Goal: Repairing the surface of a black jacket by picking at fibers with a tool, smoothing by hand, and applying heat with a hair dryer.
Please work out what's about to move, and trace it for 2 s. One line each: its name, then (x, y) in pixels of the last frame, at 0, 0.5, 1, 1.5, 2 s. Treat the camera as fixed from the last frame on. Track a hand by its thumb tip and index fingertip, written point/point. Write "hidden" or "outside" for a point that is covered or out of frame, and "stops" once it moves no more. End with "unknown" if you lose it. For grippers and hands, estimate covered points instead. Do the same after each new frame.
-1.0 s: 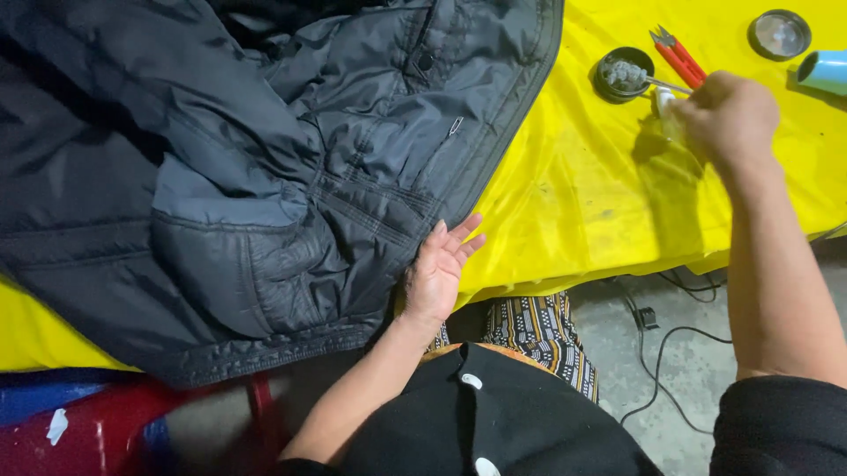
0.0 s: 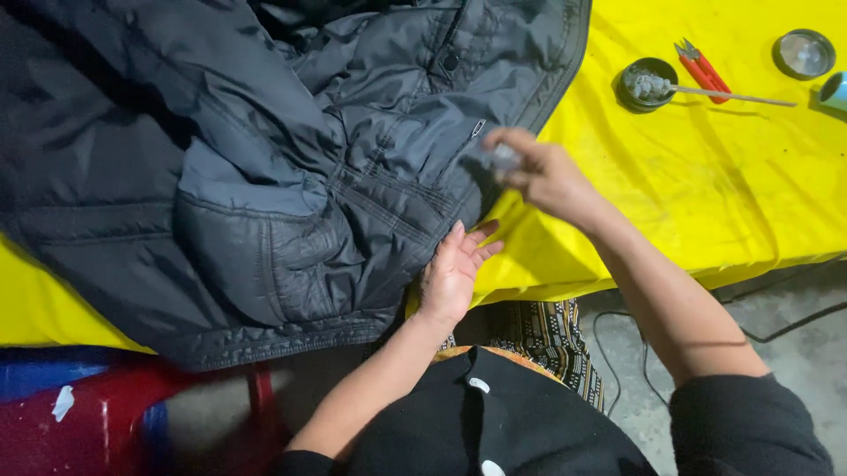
small white-capped spray bottle: (502, 157) (476, 164) (513, 116) (454, 118) (465, 97)
left hand: (448, 223)/(482, 217) (440, 223)/(476, 214) (440, 226)/(469, 215) (446, 231)/(476, 222) (481, 280)/(508, 268)
right hand: (498, 177)/(488, 141) (479, 167)/(463, 140) (507, 138)/(502, 104) (448, 143)/(435, 111) (465, 106)/(460, 76)

